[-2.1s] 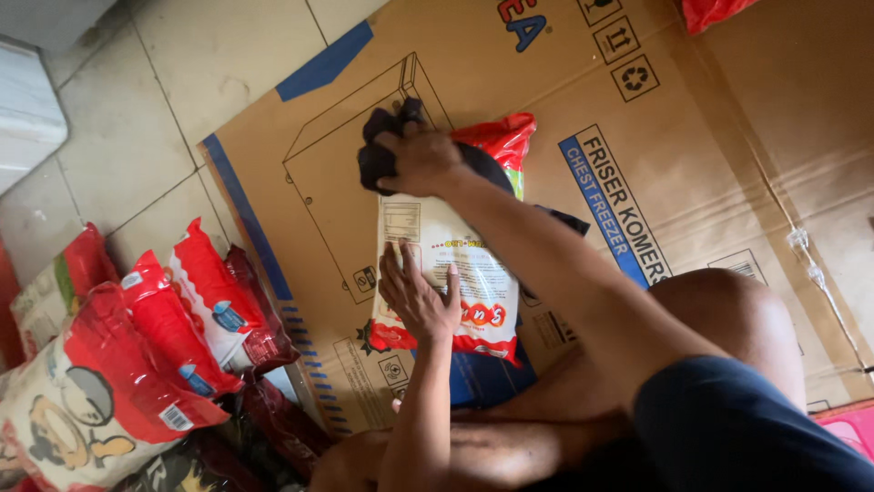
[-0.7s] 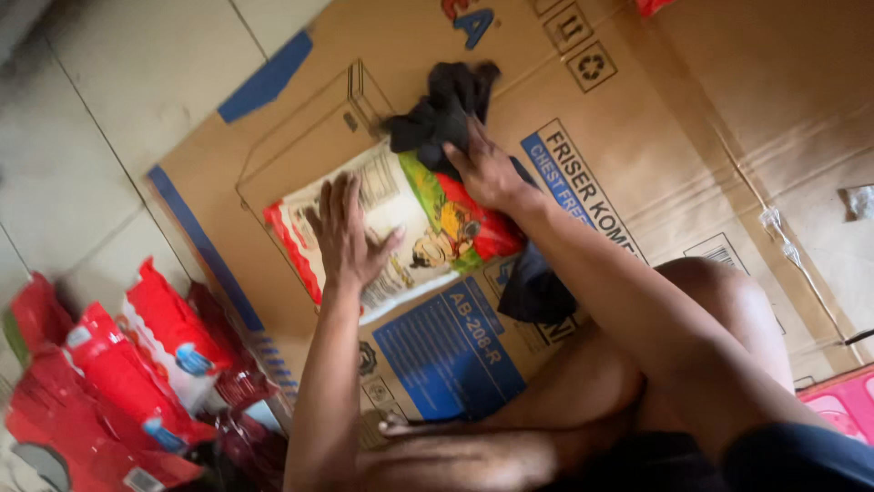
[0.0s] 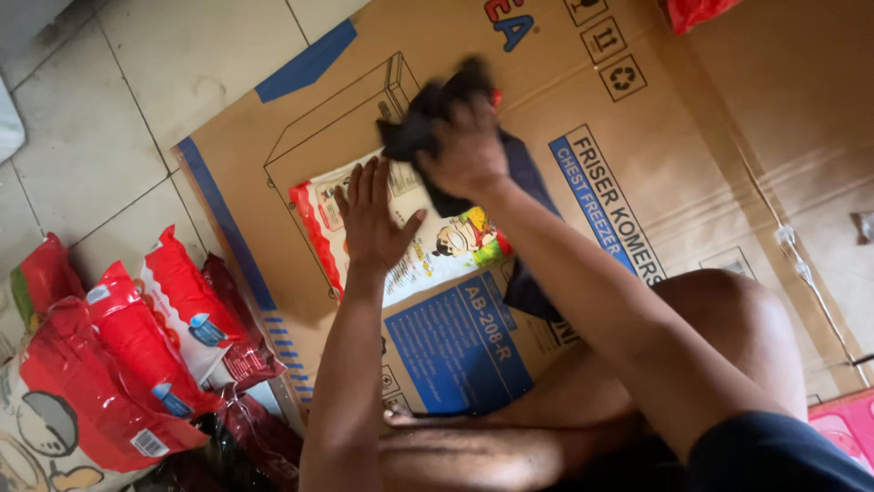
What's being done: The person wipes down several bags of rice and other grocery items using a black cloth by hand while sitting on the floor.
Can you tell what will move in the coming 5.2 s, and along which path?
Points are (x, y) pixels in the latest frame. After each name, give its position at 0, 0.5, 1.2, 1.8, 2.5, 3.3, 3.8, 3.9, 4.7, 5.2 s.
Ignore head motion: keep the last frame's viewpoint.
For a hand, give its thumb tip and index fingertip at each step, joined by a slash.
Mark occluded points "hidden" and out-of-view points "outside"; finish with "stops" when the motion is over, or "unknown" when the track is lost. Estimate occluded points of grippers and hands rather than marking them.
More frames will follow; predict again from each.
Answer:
red and white Sumo rice bag: (407, 225) (409, 212) (443, 250) (470, 248) (449, 281) (442, 295) (443, 294) (458, 284) (448, 294) (457, 285)
black cloth: (440, 126) (448, 102) (551, 224) (428, 272) (503, 216) (486, 349) (462, 330) (423, 363) (597, 255) (458, 374)
left hand: (431, 220)/(383, 167) (411, 210)/(372, 171) (480, 270)/(425, 219) (364, 303)/(350, 297) (383, 308)/(374, 303) (389, 360)/(381, 350) (402, 383)/(392, 369) (402, 377)/(388, 356) (396, 378)/(395, 384) (387, 375)/(384, 363)
right hand: (410, 163)/(423, 125) (439, 107)/(459, 69) (551, 235)/(572, 218) (362, 302)/(345, 251) (495, 237)/(515, 194) (504, 356)/(477, 326) (464, 377)/(484, 349) (435, 423)/(399, 374) (617, 274)/(637, 225) (416, 411)/(406, 400)

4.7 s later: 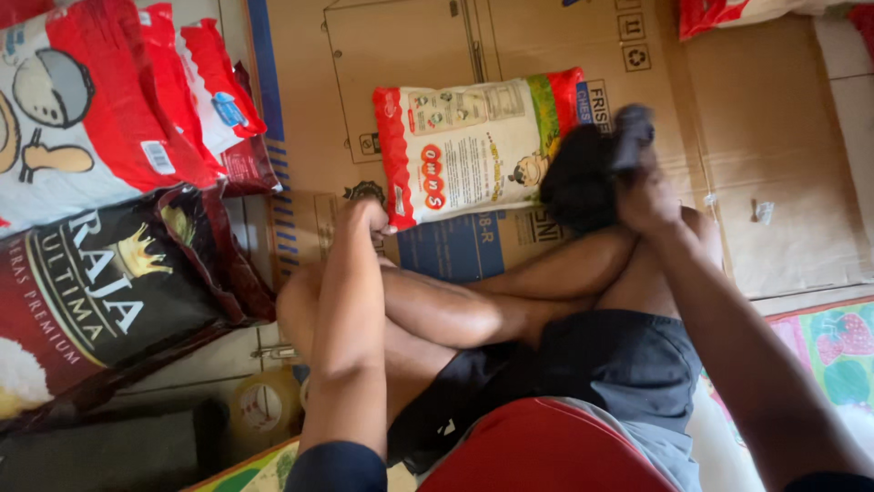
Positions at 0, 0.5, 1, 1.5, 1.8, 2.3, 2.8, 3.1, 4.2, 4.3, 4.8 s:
red and white Sumo rice bag: (481, 150) (491, 144) (487, 150) (474, 129) (474, 129) (474, 129) (474, 129) (474, 129) (491, 122) (497, 120) (478, 123)
black cloth: (594, 171) (458, 230) (571, 210) (529, 154) (476, 119) (410, 142) (495, 169) (528, 136) (546, 141) (555, 165) (515, 132)
left hand: (389, 237)/(383, 245) (383, 229)/(376, 227) (381, 245)/(375, 248) (337, 161)/(320, 173) (342, 157)/(319, 175) (364, 153)/(334, 161) (365, 168)/(338, 177) (384, 159)/(357, 167) (411, 172)/(383, 171) (421, 181)/(390, 168) (421, 174)/(388, 161)
right hand: (606, 187)/(632, 151) (411, 251)/(401, 245) (602, 206)/(598, 196) (532, 183)/(542, 158) (461, 123)/(483, 84) (390, 174)/(377, 143) (504, 194)/(504, 149) (496, 184)/(533, 132) (536, 116)/(583, 109) (547, 159)/(581, 160) (486, 96)/(521, 68)

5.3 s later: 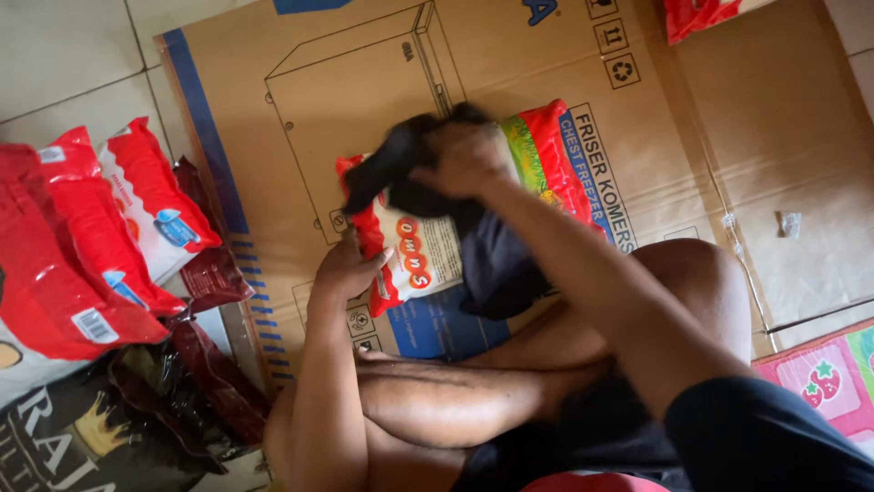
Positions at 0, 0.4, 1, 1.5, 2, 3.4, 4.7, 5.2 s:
red and white Sumo rice bag: (457, 219) (437, 229) (431, 220) (444, 226) (433, 224) (477, 202) (495, 201) (529, 203)
black cloth: (464, 198) (500, 199) (532, 212) (547, 74) (521, 156) (375, 244) (516, 115) (570, 172)
left hand: (391, 258)/(363, 245) (382, 253)/(353, 235) (350, 227)/(320, 216) (356, 231)/(323, 224) (359, 232)/(324, 220) (346, 256)/(336, 250) (412, 218)/(377, 185) (417, 223)/(381, 188)
right hand: (410, 182)/(425, 144) (457, 147)/(478, 109) (549, 177)/(554, 174) (585, 70)/(598, 78) (499, 183)/(515, 118) (397, 303)/(378, 271) (491, 125)/(508, 103) (557, 183)/(574, 184)

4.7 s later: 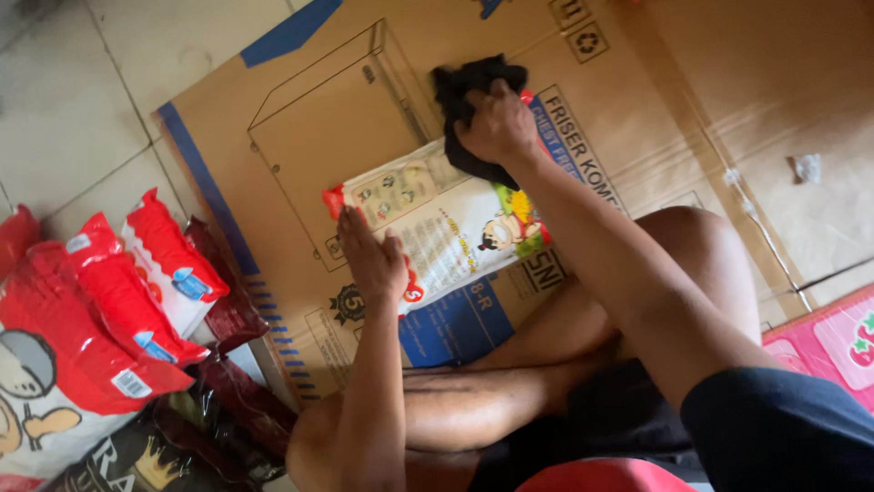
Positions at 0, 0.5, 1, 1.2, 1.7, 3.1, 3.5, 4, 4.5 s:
red and white Sumo rice bag: (440, 219) (458, 210) (459, 216) (456, 222) (437, 224) (436, 218) (445, 216) (424, 227) (429, 222)
black cloth: (474, 116) (541, 160) (534, 130) (474, 119) (454, 171) (492, 141) (354, 189) (470, 199) (468, 116)
left hand: (391, 237)/(351, 212) (396, 241)/(356, 214) (393, 239)/(357, 213) (394, 236)/(357, 211) (388, 240)/(351, 216) (388, 247)/(344, 222) (383, 254)/(333, 230) (386, 239)/(342, 220) (389, 240)/(349, 218)
right hand: (450, 132)/(465, 105) (527, 176)/(550, 171) (497, 155)/(532, 125) (439, 159)/(446, 128) (466, 224)/(444, 174) (499, 174)/(475, 136) (351, 223)/(332, 203) (500, 253)/(477, 219) (445, 145)/(453, 122)

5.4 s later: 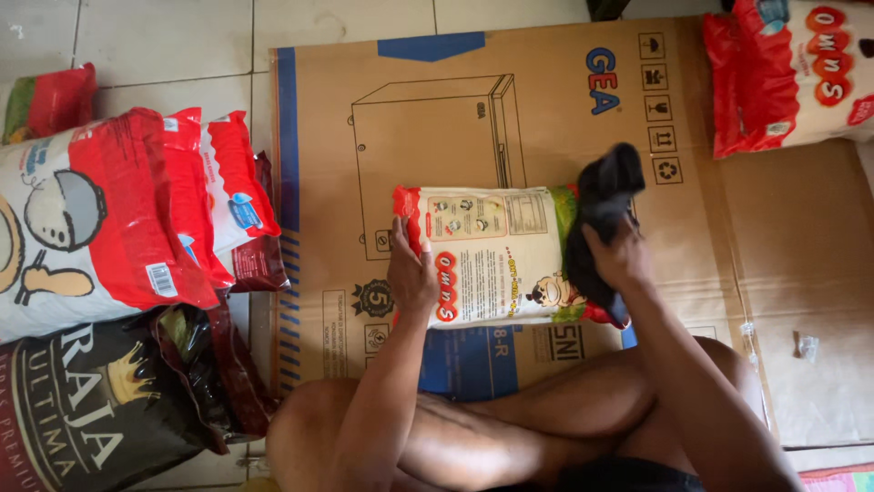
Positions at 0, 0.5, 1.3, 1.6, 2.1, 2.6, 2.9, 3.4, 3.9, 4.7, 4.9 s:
black cloth: (601, 219) (421, 193) (602, 220) (596, 267) (464, 196) (401, 300) (460, 307) (709, 241) (578, 206) (522, 246) (583, 257)
left hand: (425, 250)/(399, 223) (421, 253)/(394, 227) (428, 254)/(403, 227) (431, 251)/(415, 227) (371, 237)/(370, 233) (364, 233)/(352, 231) (415, 272)/(398, 255) (414, 269)/(404, 261) (404, 270)/(401, 252) (369, 244)/(366, 244) (404, 273)/(389, 277)
right hand: (580, 230)/(610, 219) (405, 237)/(408, 202) (597, 234)/(630, 227) (587, 274)/(621, 274) (439, 217)/(454, 186) (400, 340)/(391, 300) (484, 347)/(456, 339) (696, 266)/(711, 265) (515, 206)/(544, 195) (496, 335)/(475, 300) (555, 335)/(553, 294)

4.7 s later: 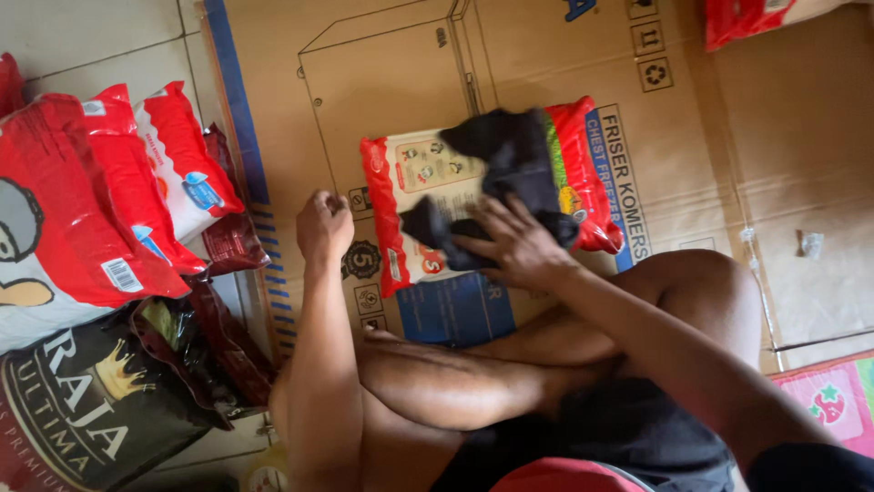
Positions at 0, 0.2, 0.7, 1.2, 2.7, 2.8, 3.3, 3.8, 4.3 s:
red and white Sumo rice bag: (478, 191) (476, 198) (492, 193) (491, 196) (499, 167) (494, 170) (510, 156) (494, 166) (510, 160)
black cloth: (498, 184) (564, 186) (643, 171) (653, 169) (644, 193) (628, 207) (394, 219) (613, 169) (463, 216)
left hand: (340, 207)/(338, 208) (380, 232)/(369, 238) (443, 297)/(390, 263) (415, 276)/(392, 255) (386, 193)/(380, 172) (382, 187)/(381, 173) (374, 171)/(359, 189) (366, 165)/(351, 187) (354, 171)/(351, 187)
right hand: (484, 280)/(456, 249) (545, 271)/(537, 230) (621, 238)/(635, 192) (604, 242)/(613, 221) (682, 142)/(641, 150) (676, 188)/(629, 163) (409, 238)/(366, 221) (658, 158)/(664, 135) (411, 247)/(397, 219)

